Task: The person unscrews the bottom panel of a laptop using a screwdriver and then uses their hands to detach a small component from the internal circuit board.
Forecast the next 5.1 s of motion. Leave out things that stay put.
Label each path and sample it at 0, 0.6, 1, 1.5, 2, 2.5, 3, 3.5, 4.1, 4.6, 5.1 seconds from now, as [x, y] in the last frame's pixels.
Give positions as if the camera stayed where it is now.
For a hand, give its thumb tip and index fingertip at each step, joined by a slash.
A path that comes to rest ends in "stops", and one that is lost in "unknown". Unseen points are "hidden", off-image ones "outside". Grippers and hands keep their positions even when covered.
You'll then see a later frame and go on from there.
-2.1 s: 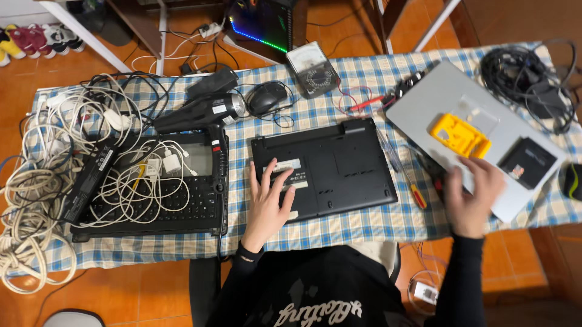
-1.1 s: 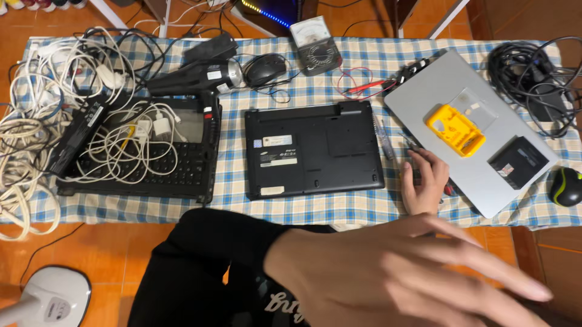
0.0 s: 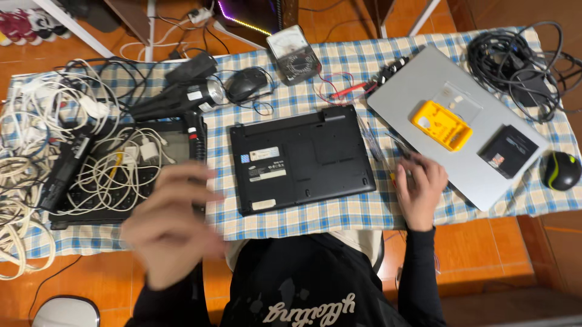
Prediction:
yellow and red handled screwdriver: [392, 174] [395, 169] [422, 169] [439, 152] [354, 97] [250, 84] [236, 97] [231, 98] [214, 108] [207, 117] [203, 117]
left hand: [221, 223]/[213, 218] [253, 156]/[254, 144] [256, 158]/[239, 132] [262, 166]/[249, 138] [238, 135]/[235, 129] [225, 138]/[236, 134] [234, 156]/[229, 135] [235, 155]/[230, 132] [235, 156]/[228, 134] [232, 153]/[226, 139] [230, 155]/[221, 143]
right hand: [400, 169]/[403, 163] [391, 173]/[398, 166] [421, 169]/[427, 165] [446, 154]/[464, 144] [360, 87]/[381, 65] [243, 72]/[250, 47] [228, 96]/[228, 76] [222, 98]/[217, 78] [204, 107]/[196, 98] [199, 114]/[189, 101] [193, 114]/[179, 104]

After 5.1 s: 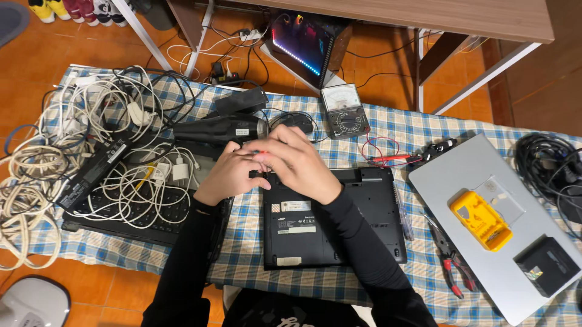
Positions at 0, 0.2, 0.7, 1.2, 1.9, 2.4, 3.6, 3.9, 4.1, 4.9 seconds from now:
yellow and red handled screwdriver: [264, 158] [273, 150] [275, 151] [270, 155] [273, 151] [274, 154] [278, 147] [275, 152] stops
right hand: [258, 157]/[248, 145] [268, 149]/[255, 132] [274, 155]/[262, 136] [267, 165]/[261, 144] [273, 155]/[258, 138] [274, 158]/[260, 144] [277, 149]/[265, 134] [268, 155]/[263, 139] [277, 152]/[265, 136] [266, 158]/[263, 136]

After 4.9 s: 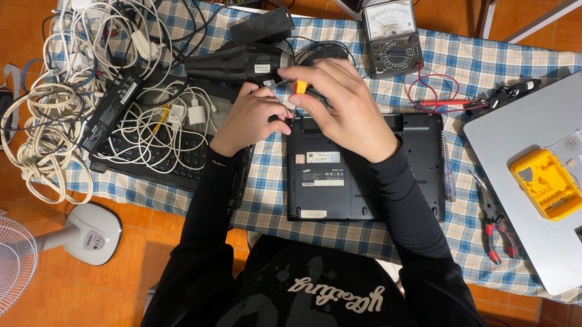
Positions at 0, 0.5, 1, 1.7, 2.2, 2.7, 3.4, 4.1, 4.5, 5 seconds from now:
yellow and red handled screwdriver: [298, 94] [298, 95] [299, 101] [299, 107] [300, 104] [301, 105] [302, 103] [303, 103] [297, 104] [297, 107]
right hand: [290, 103]/[286, 73] [296, 102]/[282, 77] [298, 105]/[281, 83] [295, 114]/[284, 96] [297, 109]/[281, 94] [296, 115]/[288, 101] [296, 109]/[284, 94] [299, 108]/[285, 92] [291, 120]/[280, 94] [296, 112]/[283, 88]

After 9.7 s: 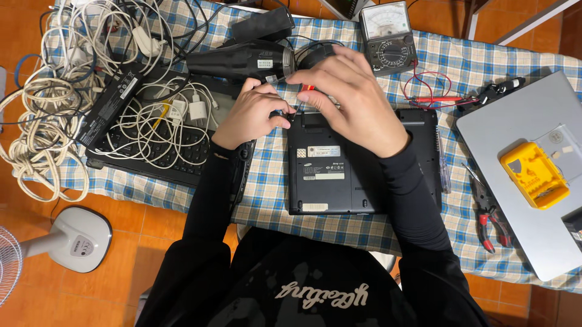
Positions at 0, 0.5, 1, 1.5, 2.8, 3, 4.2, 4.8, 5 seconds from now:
yellow and red handled screwdriver: [305, 94] [304, 93] [302, 99] [303, 94] [305, 91] [303, 94] [298, 103] stops
left hand: [291, 129]/[291, 113] [288, 127]/[289, 113] [291, 139]/[286, 119] [293, 142]/[283, 121] [292, 144]/[286, 121] stops
right hand: [301, 97]/[294, 80] [299, 96]/[289, 76] [302, 102]/[286, 83] [303, 96]/[288, 74] [303, 97]/[294, 75] [300, 101]/[294, 78] [295, 109]/[285, 93] stops

